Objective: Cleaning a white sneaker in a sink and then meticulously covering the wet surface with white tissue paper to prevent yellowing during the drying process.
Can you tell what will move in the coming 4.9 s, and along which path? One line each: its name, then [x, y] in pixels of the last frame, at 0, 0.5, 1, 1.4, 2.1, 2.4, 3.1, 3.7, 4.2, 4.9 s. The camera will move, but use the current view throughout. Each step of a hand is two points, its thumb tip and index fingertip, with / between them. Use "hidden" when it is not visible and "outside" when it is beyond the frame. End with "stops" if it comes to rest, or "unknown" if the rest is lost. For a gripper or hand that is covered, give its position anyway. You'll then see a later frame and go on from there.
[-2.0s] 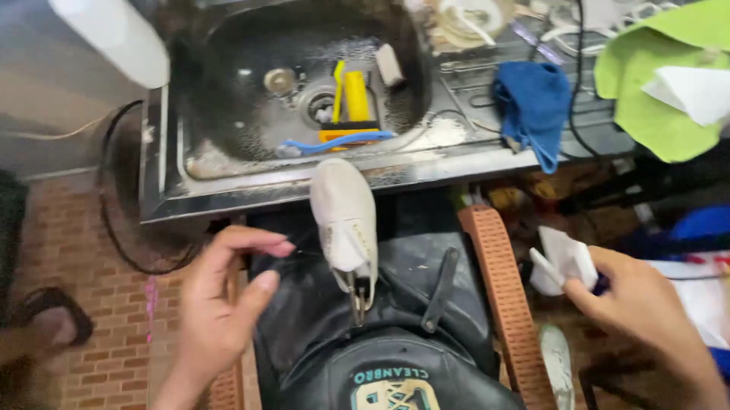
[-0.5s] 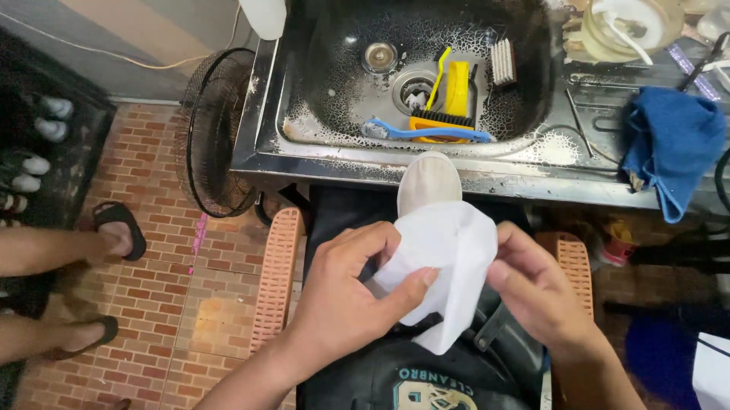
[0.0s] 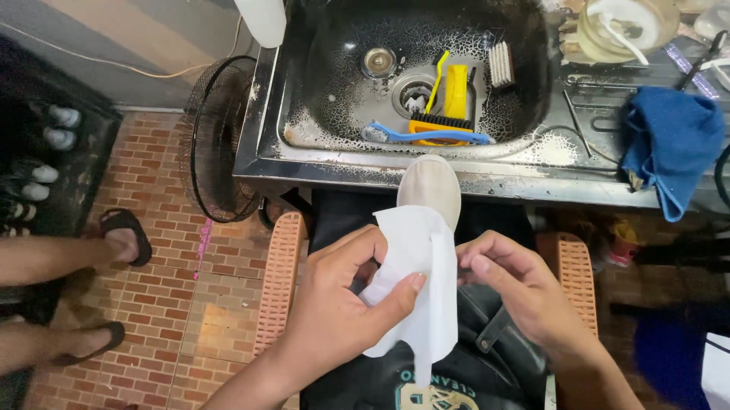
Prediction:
white tissue sheet: [416, 285] [425, 305] [423, 271] [444, 334] [430, 251] [405, 235] [406, 242] [427, 241] [417, 217] [425, 192]
left hand: [418, 276]/[377, 285] [389, 293]/[348, 298] [369, 263]/[350, 265] [371, 294]/[353, 260] [356, 228]/[362, 227] [351, 214]/[357, 207] [349, 221]/[360, 214] [361, 221]/[363, 218] [362, 212]/[348, 203] [361, 184]/[362, 157]
right hand: [476, 260]/[464, 267] [502, 269]/[498, 266] [485, 270]/[471, 235] [529, 301]/[534, 312] [512, 227]/[507, 215] [500, 238]/[497, 228] [497, 233]/[492, 209] [490, 223]/[493, 218] [485, 223]/[494, 240] [472, 224]/[497, 186]

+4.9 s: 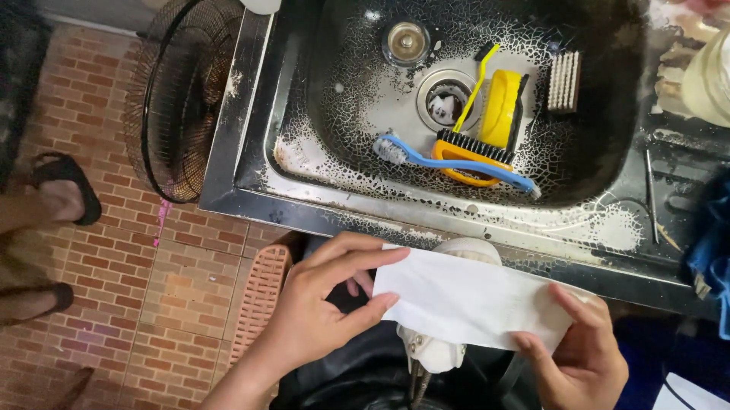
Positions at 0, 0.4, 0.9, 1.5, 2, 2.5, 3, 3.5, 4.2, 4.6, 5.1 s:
white canvas sneaker: [436, 347] [436, 347] [436, 347] [436, 347] [446, 332] [495, 382] [500, 311] [448, 201] [440, 190] [434, 164] [390, 161]
white tissue sheet: [473, 300] [468, 291] [463, 286] [460, 284] [450, 278] [504, 290] [520, 231] [436, 114] [412, 104] [397, 67] [337, 65]
metal spring shoe tree: [420, 386] [420, 386] [420, 386] [420, 386] [421, 383] outside [494, 370] [471, 308] [482, 284] [505, 272] [464, 283]
left hand: [394, 295]/[401, 255] [389, 294]/[399, 236] [386, 290]/[398, 226] [390, 277]/[410, 247] [409, 290]/[435, 296] [440, 311]/[508, 293] [461, 249]/[525, 230] [368, 157]/[473, 161] [356, 148]/[452, 131] [318, 132]/[448, 106] [266, 162]/[398, 87]
right hand: [517, 332]/[557, 287] [509, 326]/[556, 279] [504, 320]/[546, 266] [530, 306]/[562, 274] [485, 325]/[513, 278] [583, 403]/[593, 272] outside/[565, 222] [584, 277]/[557, 260] [460, 327]/[437, 240] [433, 329]/[451, 279] [458, 335]/[486, 305]

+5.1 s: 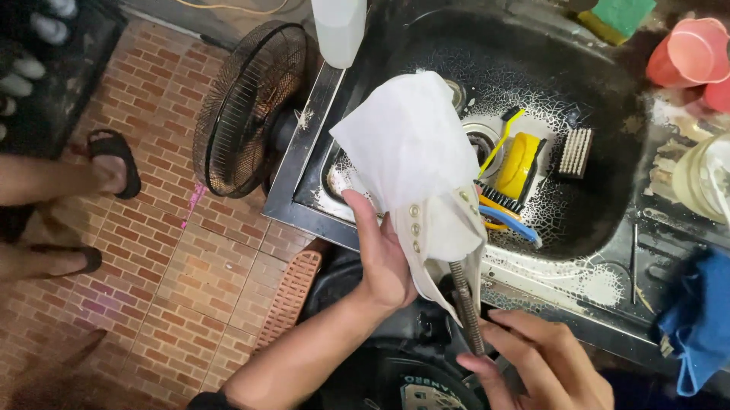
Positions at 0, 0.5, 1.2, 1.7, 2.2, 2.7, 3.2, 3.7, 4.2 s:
white canvas sneaker: [433, 216] [431, 234] [434, 232] [455, 194] [466, 200] [473, 194] stops
white tissue sheet: [405, 142] [394, 161] [402, 163] [391, 121] [421, 132] [455, 121] [456, 125] [455, 127] [450, 128]
metal spring shoe tree: [467, 307] [473, 317] [469, 322] [557, 230] [561, 242] [529, 282] [546, 276] [548, 273] [544, 269]
left hand: [345, 200]/[444, 160] [340, 241]/[388, 179] [362, 250]/[396, 183] [393, 188]/[426, 163] [442, 216]/[466, 178] [490, 280]/[487, 197] [498, 272]/[484, 191] [500, 269]/[477, 194] [498, 265]/[478, 184]
right hand: [461, 344]/[484, 325] [453, 329]/[474, 298] [453, 323]/[450, 314] [544, 287]/[523, 271] [548, 318]/[526, 291] [483, 321]/[494, 321] [492, 311]/[494, 306] stops

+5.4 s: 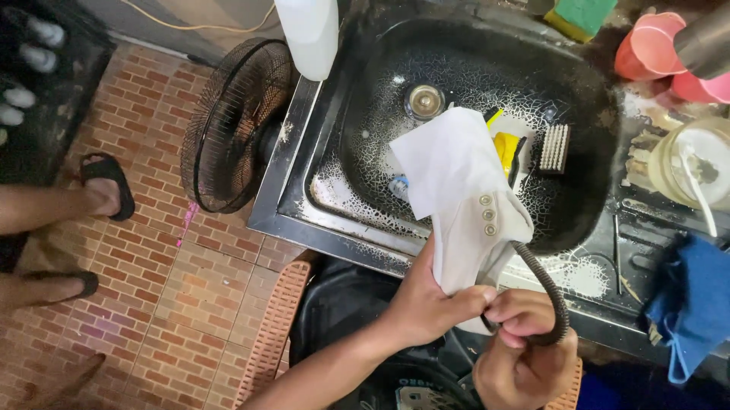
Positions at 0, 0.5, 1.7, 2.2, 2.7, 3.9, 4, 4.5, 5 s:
white canvas sneaker: [470, 222] [468, 224] [440, 207] [427, 205] [423, 203] [417, 204] [419, 208] [460, 240] [472, 252]
white tissue sheet: [448, 159] [445, 169] [413, 134] [397, 133] [396, 133] [390, 137] [397, 137] [469, 172] [478, 189]
metal spring shoe tree: [552, 290] [557, 293] [496, 288] [484, 285] [473, 287] [458, 292] [448, 304] [457, 346] [466, 359]
left hand: [493, 290]/[485, 227] [485, 295]/[479, 239] [411, 225]/[406, 183] [397, 222]/[407, 177] [384, 213]/[407, 178] [375, 203]/[401, 209] [372, 200]/[416, 176] [418, 221]/[471, 215] [425, 238]/[471, 224]
right hand: [516, 312]/[516, 333] [542, 347]/[528, 347] [507, 344]/[503, 289] [496, 336]/[496, 288] [478, 342]/[487, 285] [464, 345]/[467, 285] [456, 363]/[458, 293] [549, 299]/[522, 262] [557, 258]/[529, 223]

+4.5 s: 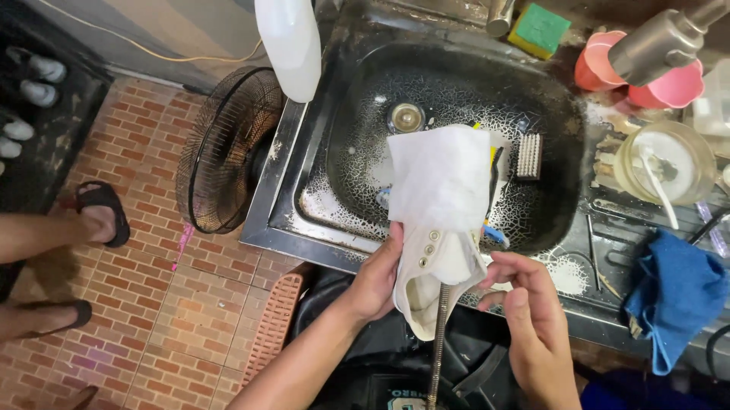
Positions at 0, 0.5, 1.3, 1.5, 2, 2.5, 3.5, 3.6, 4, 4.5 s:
white canvas sneaker: [437, 241] [449, 253] [415, 218] [420, 221] [429, 235] [461, 279] [468, 284] [462, 282] [459, 290] [460, 298]
white tissue sheet: [440, 178] [451, 193] [384, 154] [392, 157] [419, 173] [470, 218] [477, 230] [472, 228] [472, 235] [481, 249]
metal spring shoe tree: [438, 342] [447, 354] [459, 322] [466, 321] [447, 343] [445, 365] stops
left hand: [396, 224]/[446, 218] [404, 240]/[447, 227] [372, 227]/[419, 197] [384, 234]/[408, 210] [390, 243]/[420, 212] [420, 270]/[442, 232] [426, 243]/[451, 222] [423, 244]/[446, 220] [389, 225]/[422, 225] [452, 228]/[447, 221]
right hand: [517, 290]/[494, 258] [526, 253]/[502, 223] [425, 324]/[440, 277] [419, 312]/[422, 300] [502, 289]/[508, 273] [567, 252]/[482, 217] [552, 302]/[549, 209] [557, 288]/[540, 208] [512, 260]/[534, 214] [508, 265]/[538, 221]

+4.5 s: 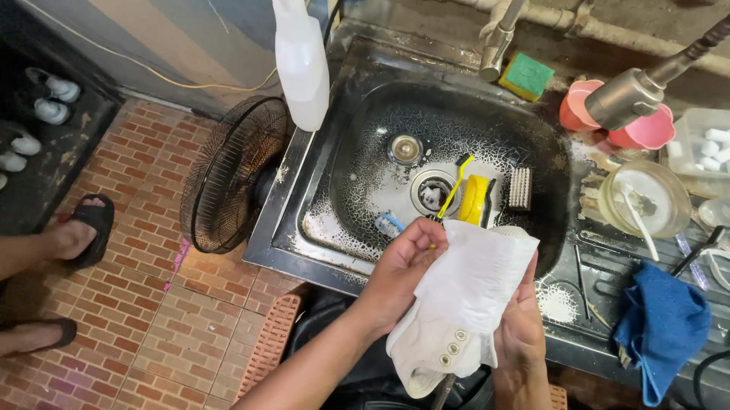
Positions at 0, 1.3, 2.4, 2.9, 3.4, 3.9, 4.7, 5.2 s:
white canvas sneaker: [454, 322] [450, 315] [408, 263] [411, 266] [442, 276] [458, 282] [457, 276] [462, 275]
white tissue sheet: [474, 273] [467, 270] [413, 211] [419, 217] [452, 225] [471, 234] [471, 225] [478, 229]
metal spring shoe tree: [443, 393] [437, 389] [404, 329] [407, 334] [441, 349] [457, 356] [451, 351] [440, 363]
salmon-pink plastic cup: [578, 106] [578, 106] [588, 99] [590, 114] [579, 290] [600, 300] stops
white toothbrush: [640, 225] [640, 225] [640, 225] [640, 225] [640, 225] [640, 225] [674, 212] [608, 310]
left hand: [448, 252]/[443, 245] [393, 267]/[440, 257] [354, 245]/[424, 247] [375, 253]/[408, 244] [411, 256]/[444, 251] [429, 263]/[460, 258] [429, 253]/[463, 258] [434, 250]/[466, 259]
right hand: [500, 291]/[528, 249] [505, 292]/[517, 242] [566, 125]/[605, 86] [571, 136]/[596, 123] [558, 318]/[610, 278] [557, 336]/[627, 278] [691, 268]/[684, 222] [633, 346]/[628, 323]

